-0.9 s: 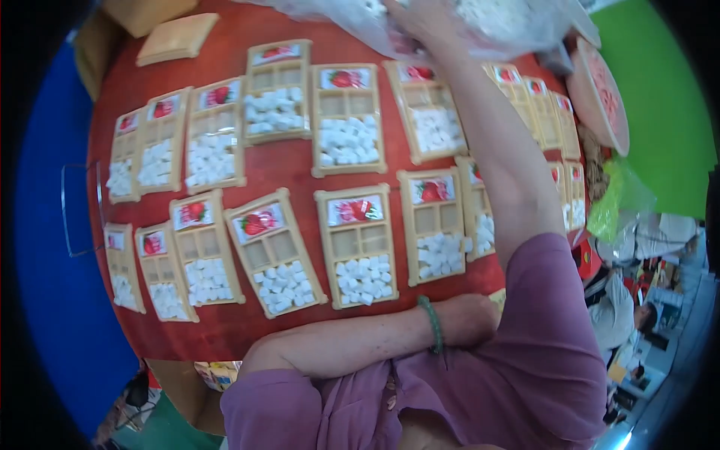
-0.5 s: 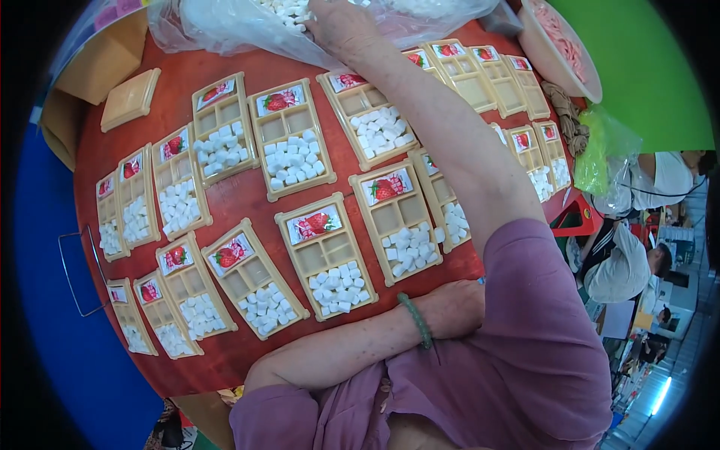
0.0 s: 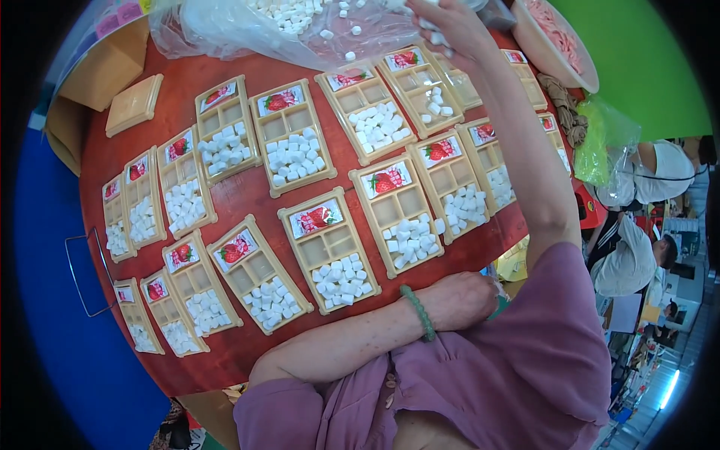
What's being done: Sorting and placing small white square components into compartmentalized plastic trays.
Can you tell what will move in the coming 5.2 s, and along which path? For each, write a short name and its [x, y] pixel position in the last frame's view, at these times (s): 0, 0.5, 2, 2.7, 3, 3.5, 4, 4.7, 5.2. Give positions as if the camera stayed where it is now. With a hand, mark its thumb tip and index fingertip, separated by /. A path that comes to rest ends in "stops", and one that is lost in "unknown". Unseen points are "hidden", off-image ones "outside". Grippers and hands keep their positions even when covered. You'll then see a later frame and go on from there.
handful of small white cubes: [433, 32] [476, 67] [464, 86] [464, 86] [464, 86] [464, 85] [464, 84] [460, 91] [462, 91]
right hand: [417, 3]/[408, 8] [461, 39]/[459, 43] [503, 35]/[490, 37] [465, 94]/[465, 59] [465, 117]/[475, 78] unknown

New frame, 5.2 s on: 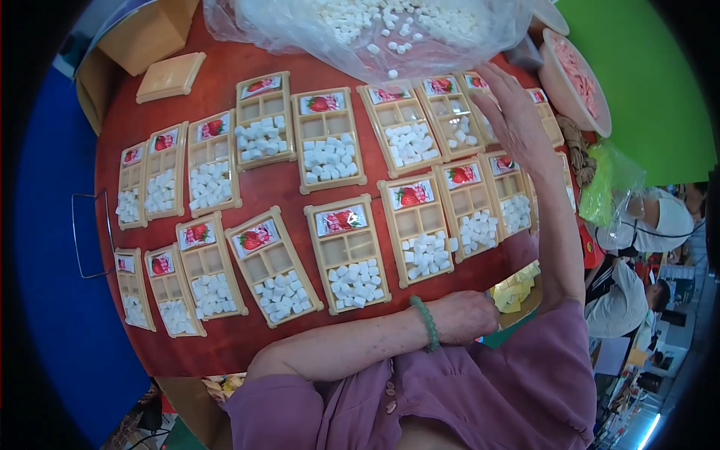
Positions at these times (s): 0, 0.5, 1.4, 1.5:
left hand: [474, 327]/[478, 325] [490, 331]/[504, 323] [475, 327]/[478, 327] [473, 328]/[477, 326]
right hand: [472, 94]/[472, 65] [329, 30]/[335, 13] [458, 58]/[452, 59] [459, 67]/[455, 68]

